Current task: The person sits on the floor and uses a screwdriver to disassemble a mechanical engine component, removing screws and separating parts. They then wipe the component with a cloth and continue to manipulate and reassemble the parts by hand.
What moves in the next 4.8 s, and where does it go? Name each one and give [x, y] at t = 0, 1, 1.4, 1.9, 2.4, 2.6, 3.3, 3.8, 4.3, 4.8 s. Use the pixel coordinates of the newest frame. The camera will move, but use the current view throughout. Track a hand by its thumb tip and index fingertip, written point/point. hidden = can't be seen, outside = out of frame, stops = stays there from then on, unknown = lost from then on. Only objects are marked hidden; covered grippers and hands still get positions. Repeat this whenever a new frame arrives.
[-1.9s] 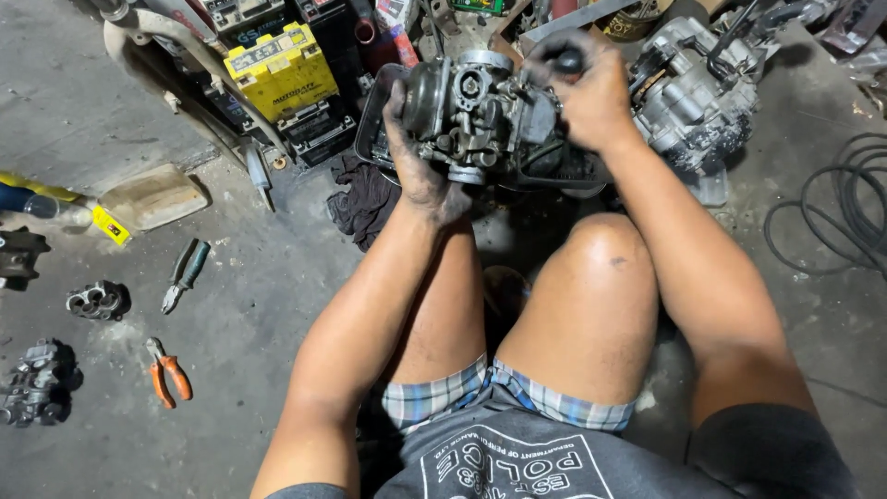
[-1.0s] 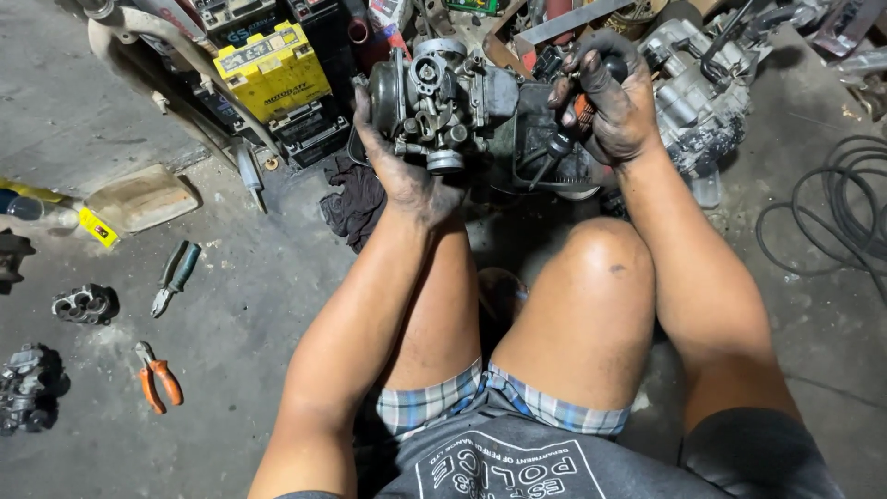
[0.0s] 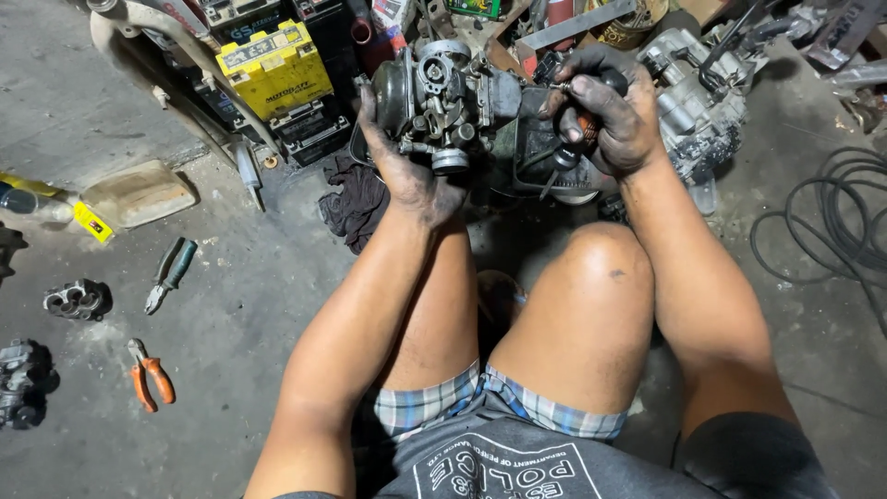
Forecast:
orange and black screwdriver: [582, 132] [579, 141] [569, 140] [515, 138] [511, 142] [512, 143] [518, 148] [517, 145] [557, 112] [646, 73]
small metal screw: [560, 87] [530, 124] [504, 127] hidden hidden hidden hidden hidden hidden hidden
left hand: [369, 91]/[409, 68] [369, 91]/[409, 66] [373, 90]/[412, 64] [385, 91]/[434, 71] [391, 93]/[435, 72] [391, 92]/[434, 75] [392, 96]/[430, 69] [392, 95]/[438, 70] [391, 89]/[443, 66] [401, 86]/[447, 66]
right hand: [578, 89]/[568, 72] [543, 137]/[552, 111] [516, 140]/[521, 118] [486, 130]/[487, 72] [488, 140]/[481, 72] [489, 142]/[479, 82] [489, 141]/[480, 125] [475, 159]/[474, 97] [519, 126]/[525, 68] [746, 35]/outside

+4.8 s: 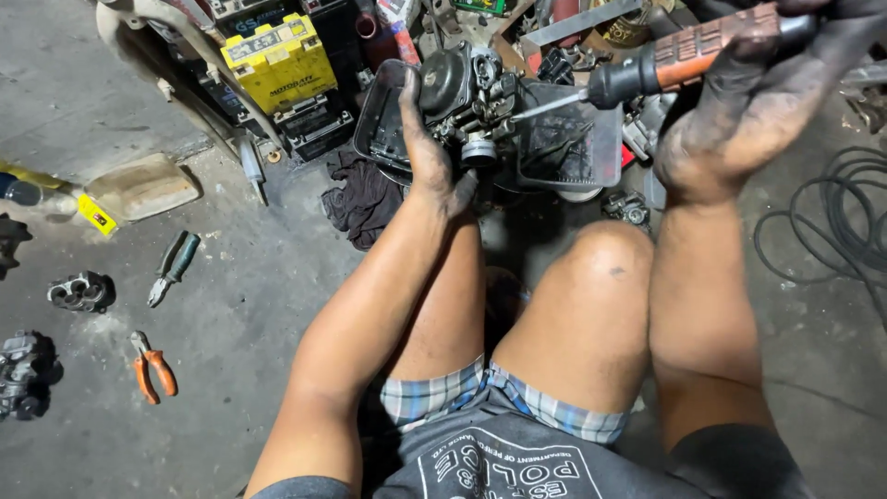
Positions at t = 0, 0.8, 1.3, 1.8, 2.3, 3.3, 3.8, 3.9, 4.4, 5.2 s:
orange and black screwdriver: [654, 69] [626, 61] [628, 57] [624, 60] [614, 67] [615, 92] [611, 90] [613, 95] [623, 90] [619, 97]
left hand: [407, 82]/[452, 63] [411, 81]/[454, 63] [416, 79]/[464, 75] [418, 75]/[465, 78] [401, 77]/[439, 60] [413, 63]/[457, 55] [417, 63]/[458, 57] [416, 63]/[457, 56] [428, 64]/[466, 57] [422, 78]/[449, 61]
right hand: [754, 33]/outside [705, 14]/outside [720, 9]/outside [716, 14]/outside [617, 46]/[682, 6] [670, 61]/[677, 62] [664, 57]/[670, 56] [692, 45]/[669, 78] [665, 70]/[684, 56] [673, 100]/[691, 40]

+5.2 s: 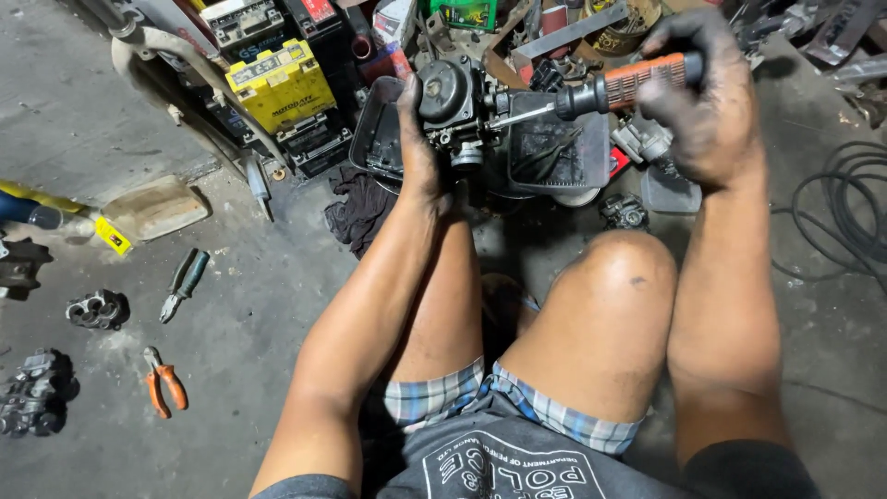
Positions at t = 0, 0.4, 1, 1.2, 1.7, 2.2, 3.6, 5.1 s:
orange and black screwdriver: [596, 96] [597, 99] [600, 105] [596, 112] [594, 112] [598, 106] [601, 115] [596, 119]
left hand: [408, 89]/[434, 72] [408, 86]/[439, 73] [413, 93]/[430, 73] [407, 95]/[422, 73] [407, 106]/[421, 84] [419, 98]/[430, 80] [439, 94]/[442, 94] [425, 96]/[441, 91]
right hand: [648, 94]/[660, 37] [632, 96]/[649, 57] [637, 117]/[664, 52] [629, 97]/[649, 103] [644, 111]/[645, 69] [622, 108]/[638, 89] [648, 85]/[645, 101] [645, 114]/[642, 94]

